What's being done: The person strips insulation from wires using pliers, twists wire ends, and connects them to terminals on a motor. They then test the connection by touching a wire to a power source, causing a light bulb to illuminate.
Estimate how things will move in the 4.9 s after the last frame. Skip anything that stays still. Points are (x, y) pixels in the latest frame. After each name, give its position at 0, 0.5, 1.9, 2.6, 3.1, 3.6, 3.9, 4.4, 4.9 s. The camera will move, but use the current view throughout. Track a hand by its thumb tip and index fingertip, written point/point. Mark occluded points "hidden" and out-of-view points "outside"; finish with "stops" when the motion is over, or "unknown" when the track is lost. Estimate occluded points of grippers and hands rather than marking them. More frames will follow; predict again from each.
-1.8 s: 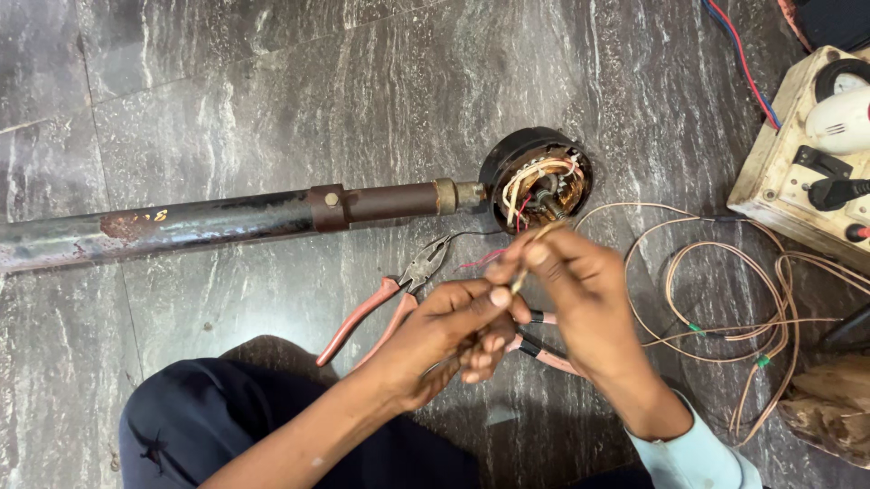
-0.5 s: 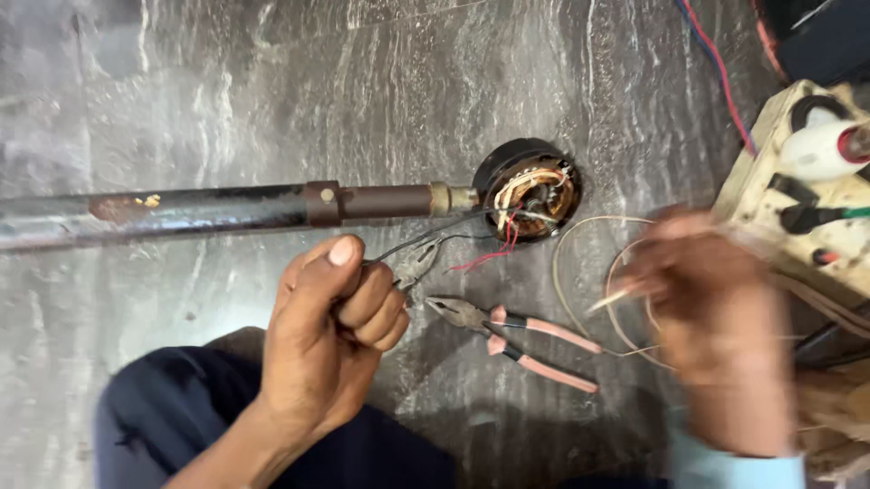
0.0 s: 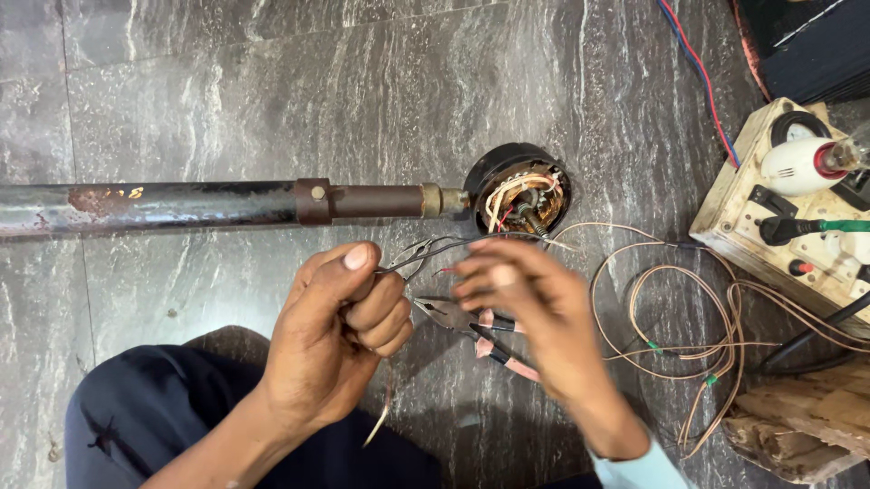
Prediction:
short thin black wire: (415, 258) (416, 260) hidden (476, 312) (465, 285) (443, 318) (426, 320) (424, 318) (427, 332)
left hand: (356, 252)/(333, 305) (363, 248)/(334, 302) (405, 244)/(393, 281) (463, 309)/(457, 349) (448, 287)/(439, 321) (430, 306)/(465, 294) (413, 314)/(410, 329) (429, 295)/(409, 314) (440, 295)/(438, 318)
right hand: (494, 268)/(473, 243) (587, 263)/(567, 246) (572, 285)/(546, 279) (504, 290)/(495, 274) (467, 315)/(450, 309) (452, 321)/(437, 316) (432, 336)/(420, 341) (431, 338)/(432, 313) (445, 322)/(443, 301)

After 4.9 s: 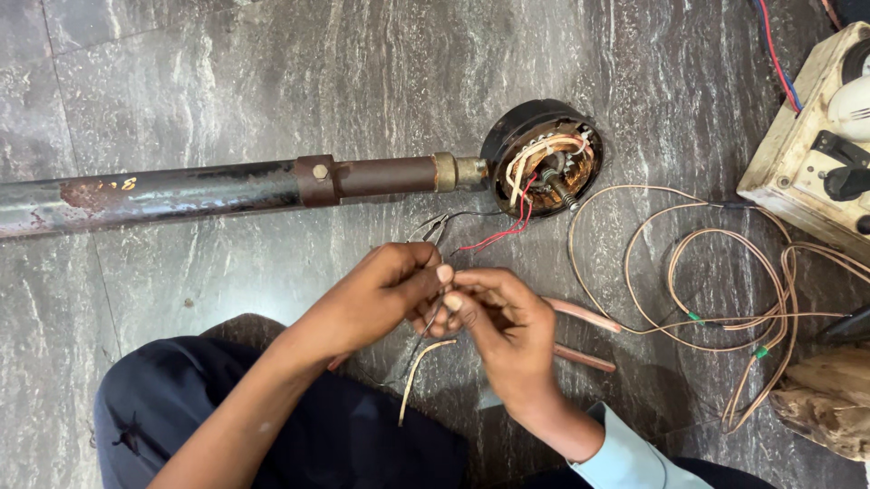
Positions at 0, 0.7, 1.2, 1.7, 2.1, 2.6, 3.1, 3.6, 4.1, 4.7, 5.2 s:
short thin black wire: (435, 312) (467, 284) (476, 281) (454, 294) (437, 304) stops
long tan twin test lead with green tape: (715, 280) (715, 280) (715, 280) (715, 280) (740, 258) (764, 278) (725, 286) (757, 299) (616, 250) (669, 255) (624, 251)
left hand: (447, 273)/(446, 297) (468, 271)/(471, 293) (472, 274)/(467, 293) (466, 312)/(474, 298) (608, 312)/(606, 274) (655, 268)/(677, 261) (510, 261)/(528, 261) (531, 276)/(548, 280) (557, 275)/(573, 276) (558, 296)/(576, 296) (562, 294)/(578, 303)
right hand: (454, 301)/(451, 279) (484, 270)/(477, 285) (483, 267)/(474, 277) (546, 299)/(551, 293) (641, 270)/(647, 266) outside (823, 286)/(864, 273) outside (652, 255)/(658, 217) (747, 240)/(723, 219) (679, 253)/(704, 235)

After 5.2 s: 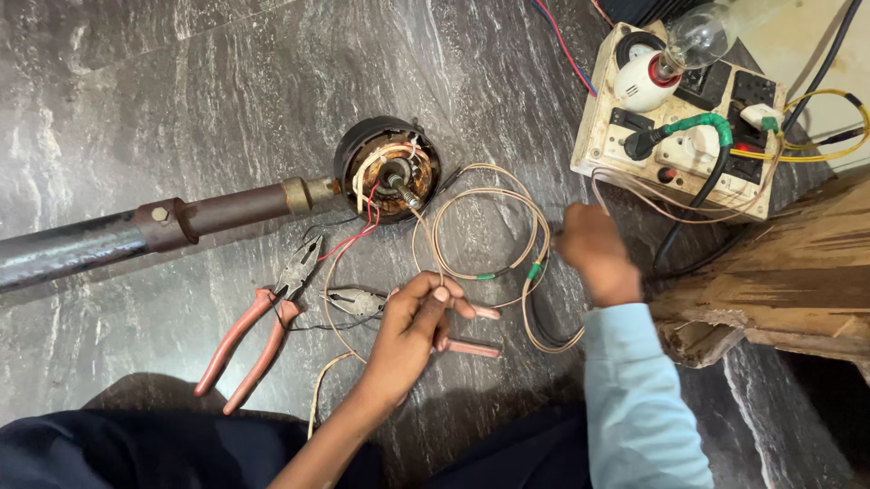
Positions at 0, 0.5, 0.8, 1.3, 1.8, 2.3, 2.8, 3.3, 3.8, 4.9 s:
long tan twin test lead with green tape: (487, 239) (486, 241) (459, 232) (443, 239) (445, 207) (453, 128) (464, 163) (469, 197) (467, 196) (399, 137)
white plug with green tape: (761, 117) (761, 117) (761, 117) (761, 117) (761, 117) (767, 114) (778, 114) (789, 97) (777, 103) (766, 75)
left hand: (443, 289)/(459, 295) (439, 290)/(459, 293) (425, 281)/(445, 283) (399, 264)/(409, 263) (380, 259)/(394, 273) (400, 252)/(416, 262) (402, 288)/(416, 300) (397, 313)/(406, 325) (389, 321)/(395, 336) (351, 239)/(371, 250)
right hand: (553, 235)/(569, 215) (574, 225)/(593, 222) (495, 270)/(488, 270) (403, 296)/(398, 281) (677, 156)/(672, 141) (777, 114)/(780, 105) (767, 104)/(776, 93) (777, 85)/(798, 67) (753, 90)/(766, 79) (781, 0)/outside

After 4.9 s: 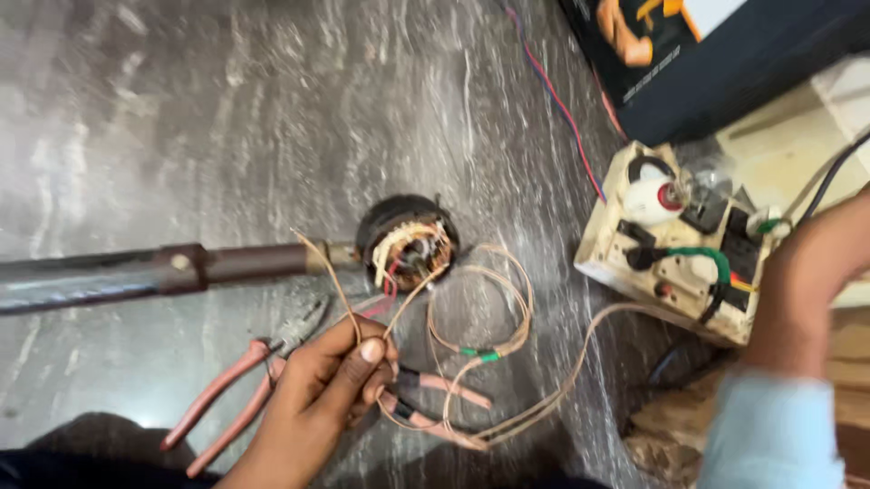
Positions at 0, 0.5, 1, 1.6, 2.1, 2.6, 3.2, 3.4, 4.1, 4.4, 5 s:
long tan twin test lead with green tape: (481, 312) (469, 330) (471, 320) (486, 326) (466, 335) (476, 373) (481, 370) (482, 370) (481, 361) (481, 359) (473, 366)
left hand: (374, 351)/(391, 363) (347, 352)/(370, 351) (350, 352)/(369, 352) (281, 346)/(277, 318) (253, 373)/(249, 358) (245, 397)/(243, 388) (250, 408)/(249, 409) (256, 411)/(255, 410) (279, 415)/(278, 406) (281, 416)/(281, 409) (273, 414)/(275, 405)
right hand: (808, 192)/(863, 172) (346, 336)/(336, 316) (375, 327)/(352, 332) (431, 310)/(411, 314) (464, 331)/(455, 324) (400, 398)/(404, 398) (392, 406)/(392, 407) (390, 407)/(389, 408) (384, 399)/(383, 398) (379, 400)/(379, 401) (383, 395)/(385, 396)

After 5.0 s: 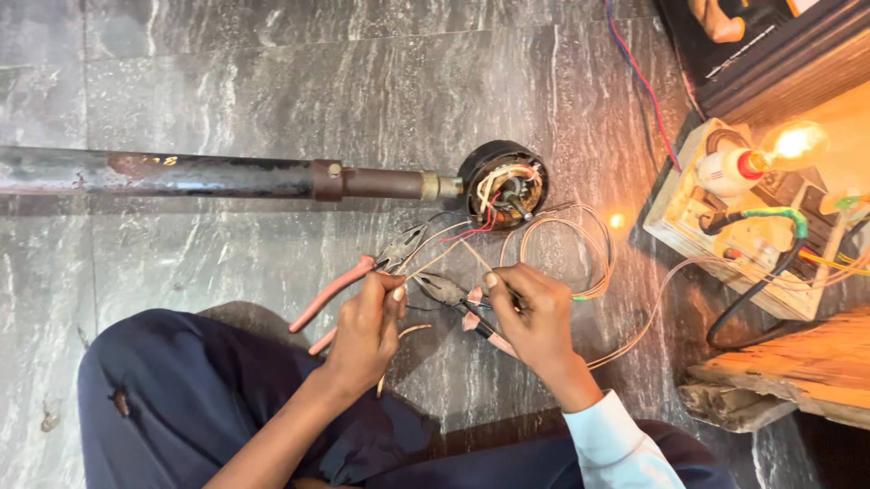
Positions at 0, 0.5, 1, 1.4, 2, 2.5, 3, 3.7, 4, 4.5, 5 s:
left hand: (396, 292)/(397, 285) (397, 290)/(398, 283) (394, 288)/(394, 282) (383, 278)/(381, 280) (388, 280)/(386, 281) (390, 280)/(388, 281) stops

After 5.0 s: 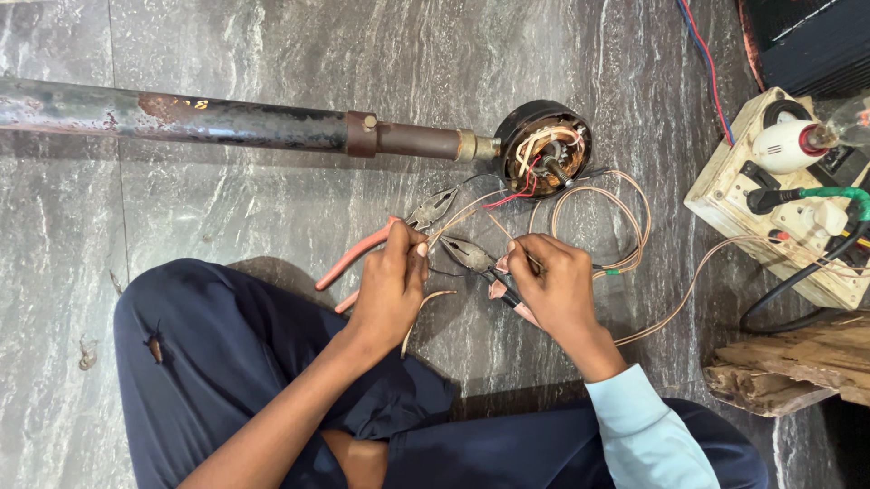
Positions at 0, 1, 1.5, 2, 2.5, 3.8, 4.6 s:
long tan twin test lead with green tape: (598, 230) (596, 231) (599, 230) (609, 245) (605, 235) (586, 233) (582, 235)
left hand: (421, 247)/(417, 247) (423, 247)/(419, 246) (417, 245)/(415, 244) (390, 220)/(389, 220) (384, 215)/(379, 220) (391, 221)/(389, 224) (405, 239)/(403, 240)
right hand: (514, 246)/(515, 251) (512, 246)/(515, 248) (526, 261)/(526, 263) (623, 208)/(615, 210) (623, 195)/(607, 204) (584, 181)/(574, 189) (588, 176)/(577, 183)

